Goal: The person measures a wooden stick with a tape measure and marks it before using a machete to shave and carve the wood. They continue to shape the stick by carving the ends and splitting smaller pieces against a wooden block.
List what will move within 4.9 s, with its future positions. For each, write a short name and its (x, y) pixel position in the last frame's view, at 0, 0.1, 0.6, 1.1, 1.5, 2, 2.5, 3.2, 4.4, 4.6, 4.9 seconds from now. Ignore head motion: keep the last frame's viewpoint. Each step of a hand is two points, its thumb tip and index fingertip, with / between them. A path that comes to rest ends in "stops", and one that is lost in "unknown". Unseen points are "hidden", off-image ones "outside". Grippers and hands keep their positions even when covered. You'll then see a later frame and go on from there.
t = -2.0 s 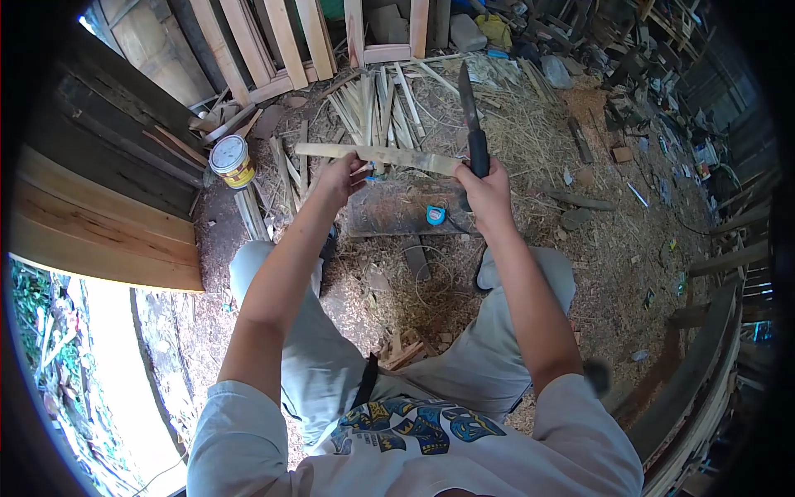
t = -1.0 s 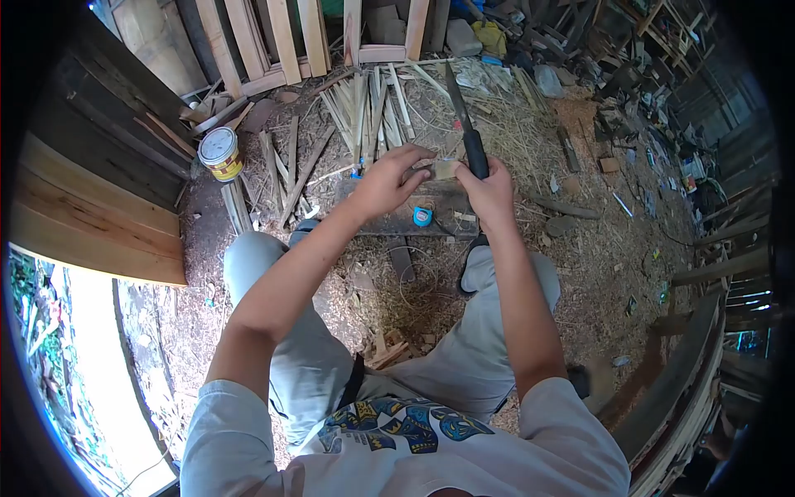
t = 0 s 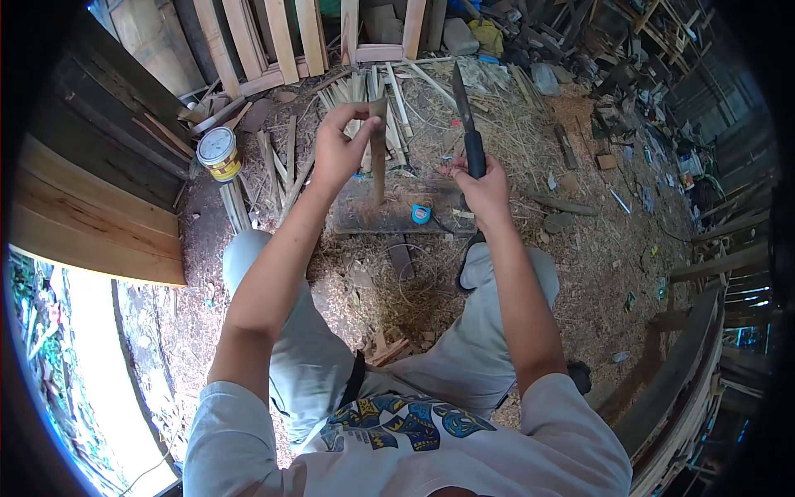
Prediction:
flat wooden stick: (378, 152) (380, 150) (379, 153) (369, 155) (358, 152) (334, 150) (326, 149) (295, 150) (290, 118) stops
black-handled machete: (468, 127) (463, 127) (455, 128) (452, 118) (427, 142) (430, 130) (453, 146) (403, 157) (400, 97) (402, 182) (401, 169)
left hand: (377, 120)/(369, 112) (372, 120)/(364, 112) (371, 114)/(361, 118) (355, 116)/(343, 125) (340, 112)/(328, 120) (321, 100)/(312, 105) (316, 105)/(306, 110) (266, 103)/(273, 116) (266, 85)/(270, 105) stops
right hand: (454, 167)/(461, 160) (451, 170)/(458, 163) (445, 168)/(453, 166) (448, 161)/(447, 168) (430, 175)/(428, 190) (422, 172)/(423, 173) (411, 186)/(417, 183) (384, 189)/(388, 193) (370, 112)/(370, 120) (378, 193)/(382, 198) (376, 188)/(380, 193)

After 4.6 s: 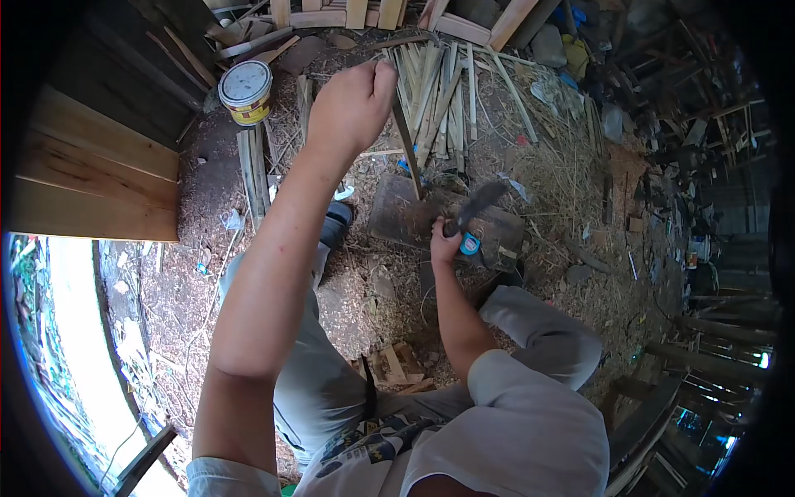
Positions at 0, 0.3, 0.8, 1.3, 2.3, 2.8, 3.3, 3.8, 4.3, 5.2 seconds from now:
flat wooden stick: (405, 137) (397, 139) (405, 137) (408, 152) (459, 277) (481, 338) (476, 332) stops
black-handled machete: (470, 210) (478, 203) (529, 157) (481, 175) (602, 302) (497, 323) (437, 326) (435, 334) (438, 337) (431, 316)
left hand: (388, 66)/(380, 89) (377, 65)/(372, 86) (395, 64)/(386, 87) (395, 80)/(389, 96) (432, 270)/(415, 272) (465, 354)/(449, 365) (452, 364)/(438, 371) (446, 356)/(444, 350) (449, 358)/(440, 351) (444, 364)/(434, 356)
right hand: (439, 213)/(441, 220) (444, 213)/(445, 220) (484, 158)/(485, 165) (450, 202)/(451, 213) (551, 348)/(548, 363) (494, 350)/(485, 364) (466, 377)/(455, 372) (464, 372)/(462, 367) (466, 374)/(457, 367) (455, 359)/(451, 362)

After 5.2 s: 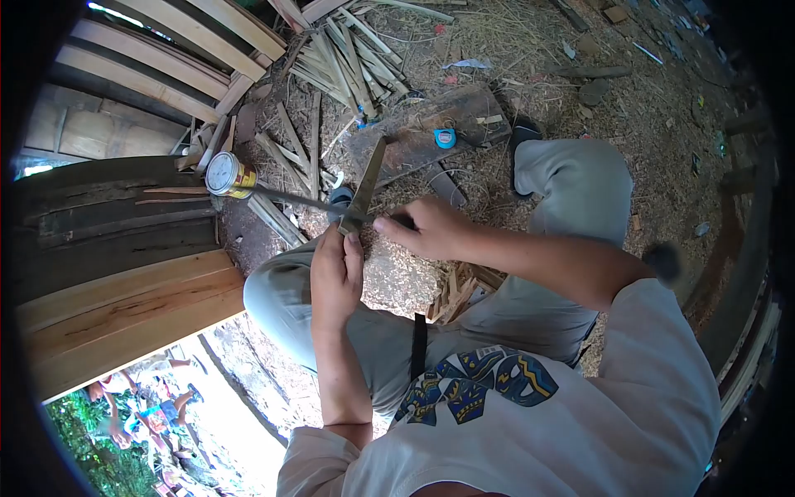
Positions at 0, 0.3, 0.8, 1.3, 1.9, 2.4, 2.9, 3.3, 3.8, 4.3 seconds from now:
flat wooden stick: (365, 188) (364, 192) (350, 195) (354, 193) (359, 194) (355, 196) (359, 193) (362, 192) (361, 190) (359, 185)
black-handled machete: (325, 206) (329, 207) (327, 214) (324, 212) (331, 214) (346, 204) (331, 208) (323, 221) (314, 228) (311, 221)
left hand: (353, 236)/(353, 236) (355, 239)/(353, 237) (327, 234)/(347, 251) (330, 235)/(348, 254) (339, 235)/(355, 253) (339, 233)/(357, 254) (327, 229)/(353, 249) (332, 230)/(355, 250) (331, 236)/(354, 249) (334, 224)/(357, 244)
right hand: (381, 228)/(407, 237) (383, 225)/(414, 240) (377, 234)/(412, 246) (373, 232)/(407, 244) (378, 227)/(422, 235) (376, 218)/(405, 239) (378, 234)/(398, 232) (382, 241)/(400, 235) (379, 248)/(398, 238) (379, 240)/(391, 231)

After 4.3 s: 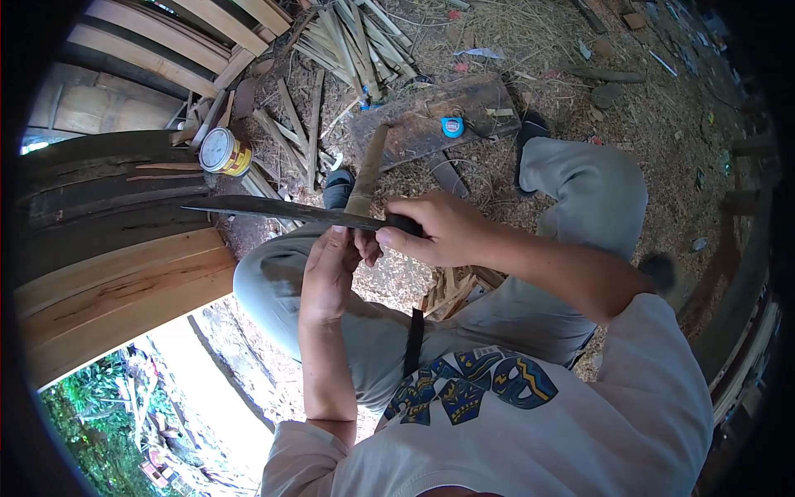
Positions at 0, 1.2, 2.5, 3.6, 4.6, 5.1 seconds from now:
flat wooden stick: (366, 176) (363, 183) (353, 177) (310, 107) (315, 87) (322, 85)
black-handled machete: (311, 214) (360, 193) (394, 153) (355, 81) (316, 60) (319, 57)
left hand: (336, 219)/(360, 241) (339, 224)/(363, 252) (301, 207)/(320, 224) (257, 89)/(248, 78) (274, 75)/(279, 61) (286, 76)/(294, 54)
right hand: (384, 239)/(397, 228) (386, 201)/(401, 213) (398, 162)/(409, 201) (370, 124)/(388, 138) (353, 98)/(375, 114) (355, 91)/(381, 104)

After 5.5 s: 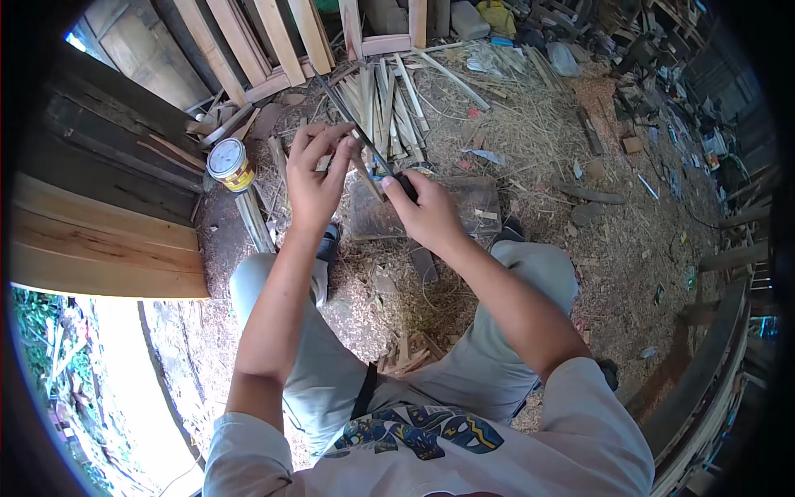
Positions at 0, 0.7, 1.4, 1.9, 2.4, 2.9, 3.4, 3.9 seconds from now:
black-handled machete: (366, 140) (373, 135) (383, 124) (376, 142) (374, 143) (372, 133) (367, 125) (357, 126)
right hand: (385, 182)/(397, 196) (389, 178)/(396, 194) (396, 164)/(403, 182) (391, 175)/(402, 196) (387, 176)/(395, 194) (385, 175)/(392, 192) (383, 167)/(391, 186) (378, 171)/(388, 190)

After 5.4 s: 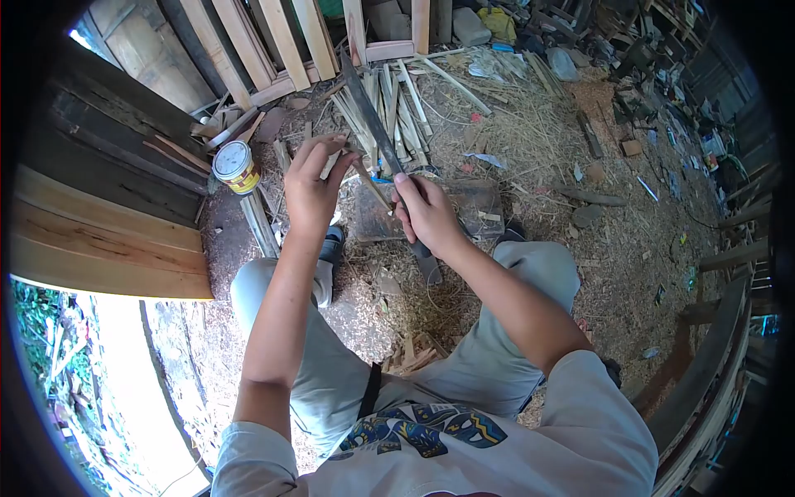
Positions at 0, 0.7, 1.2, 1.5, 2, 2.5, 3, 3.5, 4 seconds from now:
flat wooden stick: (370, 184) (381, 178) (386, 176) (386, 176) (386, 175) (392, 176) (393, 177) (389, 180) (373, 184)
black-handled machete: (384, 143) (383, 123) (387, 116) (384, 117) (389, 110) (385, 110) (387, 114) (386, 123) (371, 149)
left hand: (348, 157)/(341, 144) (364, 156)/(362, 149) (376, 156)/(373, 148) (378, 157)/(376, 148) (380, 159)/(380, 148) (386, 159)/(385, 150) (384, 158)/(385, 149) (380, 160)/(380, 155) (354, 167)/(355, 162)
right hand: (399, 175)/(397, 202) (401, 167)/(403, 194) (405, 156)/(407, 182) (403, 156)/(405, 183) (406, 155)/(407, 182) (407, 156)/(410, 181) (408, 157)/(410, 182) (404, 162)/(405, 194) (386, 187)/(390, 211)

